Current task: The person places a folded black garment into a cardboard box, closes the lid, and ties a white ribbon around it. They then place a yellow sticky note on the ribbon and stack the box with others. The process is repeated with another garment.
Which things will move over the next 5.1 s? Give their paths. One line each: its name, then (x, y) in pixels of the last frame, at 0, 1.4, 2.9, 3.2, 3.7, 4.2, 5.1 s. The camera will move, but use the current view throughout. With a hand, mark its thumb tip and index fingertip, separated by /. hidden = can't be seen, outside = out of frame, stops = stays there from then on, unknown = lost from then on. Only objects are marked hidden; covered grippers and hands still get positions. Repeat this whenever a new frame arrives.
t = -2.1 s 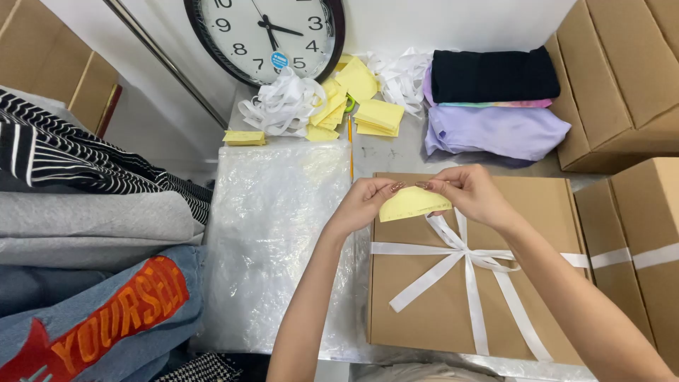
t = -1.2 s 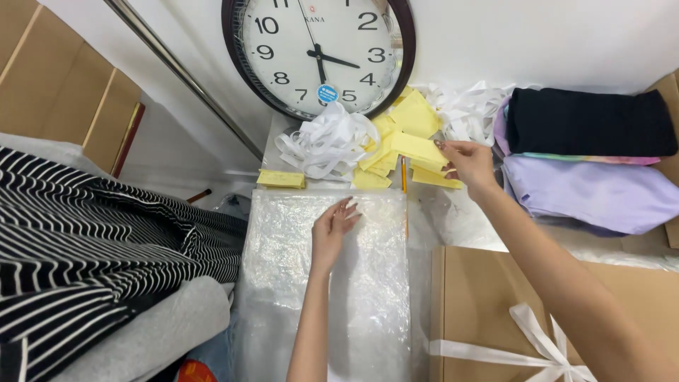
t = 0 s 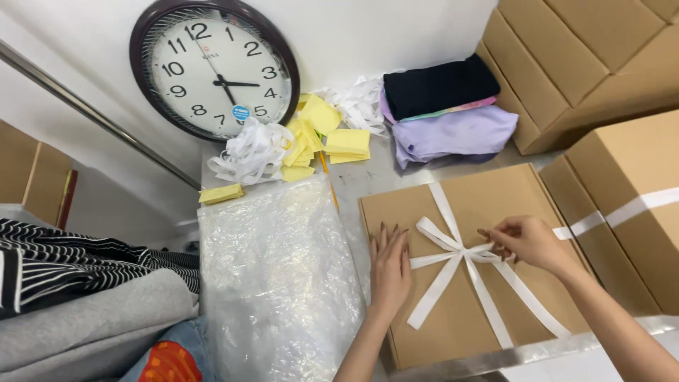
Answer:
white ribbon: (465, 253) (506, 256) (534, 248) (629, 232) outside (595, 242) (521, 239)
brown cardboard box: (472, 260) (472, 260) (472, 260) (472, 260) (472, 260) (472, 260) (501, 247)
left hand: (402, 254)/(406, 233) (420, 255)/(422, 232) (390, 253)/(359, 237) (387, 252)/(357, 238) (390, 257)/(357, 244) (399, 273)/(370, 270) (417, 272)/(386, 262)
right hand: (485, 231)/(491, 245) outside (584, 250)/(566, 267) outside outside (606, 177)/(591, 164) (407, 265)/(410, 258)

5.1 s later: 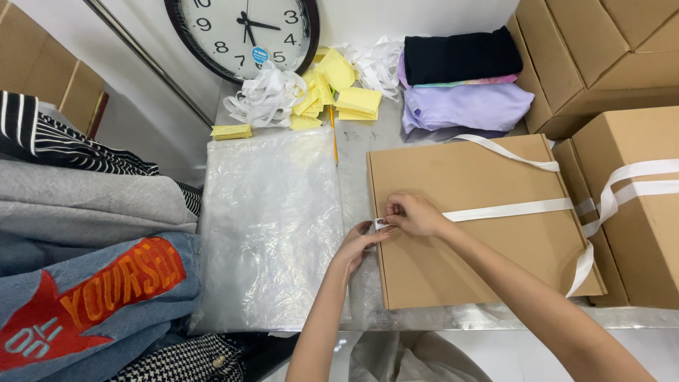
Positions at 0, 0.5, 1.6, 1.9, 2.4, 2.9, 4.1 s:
white ribbon: (499, 211) (501, 190) (531, 218) (516, 180) (482, 199) (524, 189) (393, 148)
brown cardboard box: (480, 218) (496, 220) (403, 219) (378, 219) (319, 214) (372, 217) (431, 202)
left hand: (394, 228)/(370, 220) (421, 227)/(371, 204) (313, 242)/(299, 218) (288, 251)/(286, 237) (243, 255)/(247, 243) (287, 238)/(290, 228) (359, 155)/(373, 166)
right hand: (387, 221)/(391, 216) (377, 158)/(383, 154) (474, 121)/(486, 122) (536, 102)/(544, 108) (444, 208)/(469, 180) (526, 148)/(539, 153) (434, 116)/(422, 77)

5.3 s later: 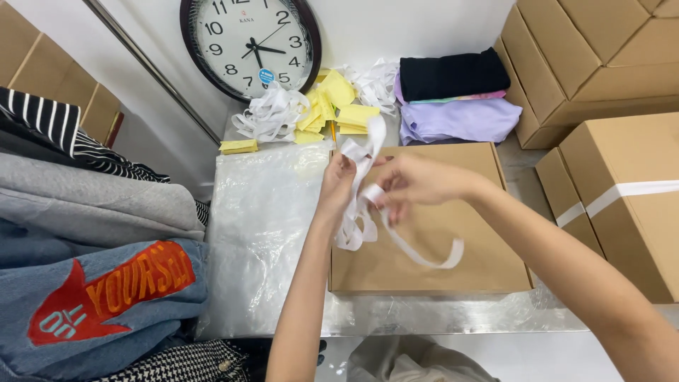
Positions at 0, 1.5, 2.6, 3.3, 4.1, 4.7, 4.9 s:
white ribbon: (361, 191) (271, 72) (278, 97) stops
brown cardboard box: (426, 218) (426, 218) (426, 218) (415, 207) (478, 222) (491, 223) (477, 231)
left hand: (356, 153)/(363, 149) (252, 86)/(253, 75) (275, 147)/(273, 136) (330, 246)/(327, 239) (395, 288)/(331, 235) (364, 256)/(360, 219) (356, 273)/(375, 262)
right hand: (380, 207)/(375, 210) (296, 75)/(302, 67) (361, 116)/(364, 114) (484, 230)/(505, 208) (570, 282)/(642, 209) (653, 262)/(643, 213) (644, 278)/(608, 257)

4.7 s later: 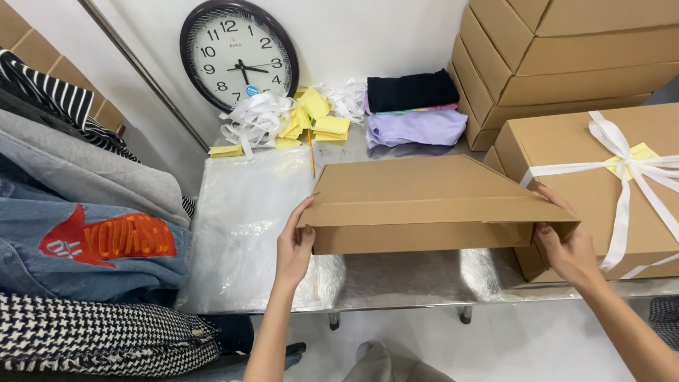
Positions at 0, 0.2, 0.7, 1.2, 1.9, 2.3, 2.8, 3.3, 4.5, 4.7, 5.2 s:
brown cardboard box: (422, 202) (417, 213) (413, 224) (421, 200) (402, 170) (400, 170) (399, 179) stops
black garment in clear plastic bag: hidden hidden hidden (400, 211) (400, 211) (400, 211) (402, 217) (394, 226) (264, 219) (265, 224) (250, 219)
left hand: (310, 223)/(313, 199) (307, 241)/(328, 238) (311, 259)/(302, 247) (287, 176)/(274, 138) (339, 142)/(324, 126) (338, 154)/(325, 136) (344, 223)/(330, 219) (334, 208)/(334, 227) (200, 252)/(219, 258) (207, 251)/(218, 252) (249, 196)/(223, 187)
right hand: (543, 224)/(541, 189) (550, 245)/(526, 232) (550, 244)/(545, 230) (631, 141)/(591, 115) (472, 136)/(469, 115) (466, 149)/(480, 129) (450, 209)/(468, 201) (435, 208)/(438, 210) (287, 167)/(287, 167) (288, 177)/(288, 179) (321, 155)/(310, 147)

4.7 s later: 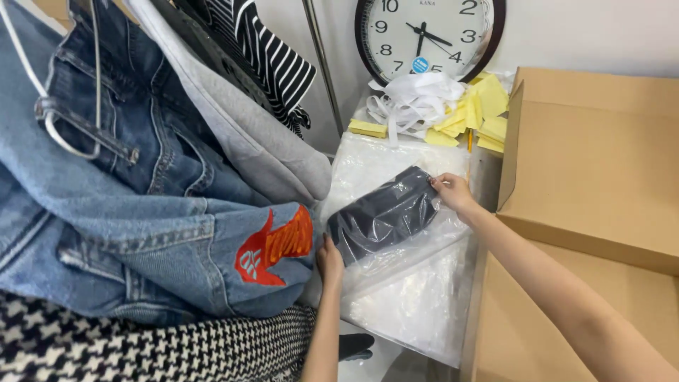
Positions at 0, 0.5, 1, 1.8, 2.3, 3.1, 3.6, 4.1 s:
brown cardboard box: (594, 242) (594, 242) (598, 246) (602, 210) (634, 262) (614, 319) (601, 306) outside
left hand: (325, 234)/(332, 236) (400, 204)/(373, 183) (495, 178)/(485, 175) (493, 194)/(486, 170) (509, 220)/(487, 180) (464, 315)/(481, 305) (459, 319)/(465, 305) (532, 332)/(524, 280)
right hand: (432, 181)/(431, 183) (503, 179)/(490, 164) outside outside outside outside outside outside

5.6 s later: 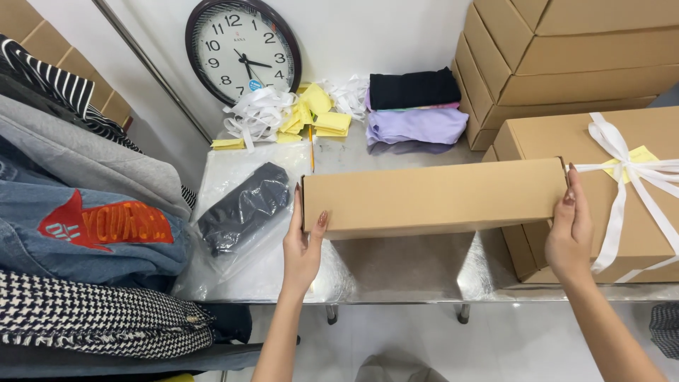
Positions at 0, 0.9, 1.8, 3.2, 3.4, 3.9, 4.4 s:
brown cardboard box: (433, 197) (401, 165) outside outside outside outside hidden
left hand: (322, 218)/(296, 189) (308, 237)/(303, 232) outside outside outside outside (410, 131)/(411, 131)
right hand: (567, 200)/(575, 173) (505, 222)/(503, 216) outside outside outside outside (569, 108)/(564, 108)

